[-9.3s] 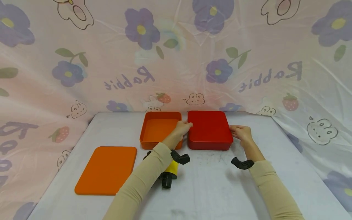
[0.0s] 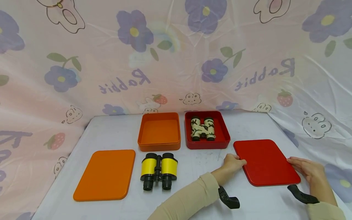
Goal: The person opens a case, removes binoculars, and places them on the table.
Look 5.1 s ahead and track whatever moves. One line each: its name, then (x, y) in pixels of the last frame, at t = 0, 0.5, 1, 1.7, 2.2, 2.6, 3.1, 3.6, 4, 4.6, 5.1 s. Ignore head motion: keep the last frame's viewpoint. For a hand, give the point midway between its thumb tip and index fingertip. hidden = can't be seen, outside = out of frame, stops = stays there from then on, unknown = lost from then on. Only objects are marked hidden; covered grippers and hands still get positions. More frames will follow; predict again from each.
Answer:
left hand: (246, 163) (245, 162) (246, 158) (242, 145) (234, 137) (226, 130) (215, 123) (207, 121) (201, 119) (197, 120) (197, 121)

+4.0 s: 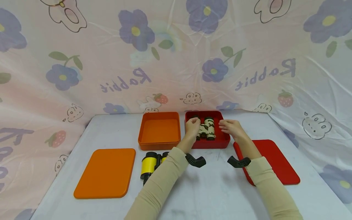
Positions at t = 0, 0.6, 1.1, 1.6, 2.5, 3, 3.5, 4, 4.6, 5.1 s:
camouflage binoculars: (203, 129) (203, 129) (203, 129) (204, 128) (205, 128) (205, 125) (207, 123) (209, 121) stops
right hand: (223, 121) (218, 122) (216, 124) (216, 125) (216, 125) (217, 122) (219, 121) (221, 120) (223, 119) (225, 120)

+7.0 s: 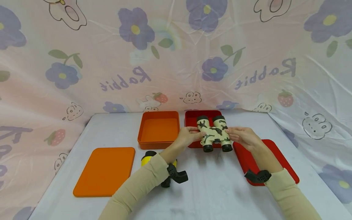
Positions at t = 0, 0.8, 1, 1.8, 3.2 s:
camouflage binoculars: (213, 133) (214, 143) (214, 147) (215, 156) (213, 168)
left hand: (204, 131) (204, 143) (204, 146) (204, 156) (204, 166)
right hand: (229, 130) (227, 139) (227, 142) (228, 153) (225, 164)

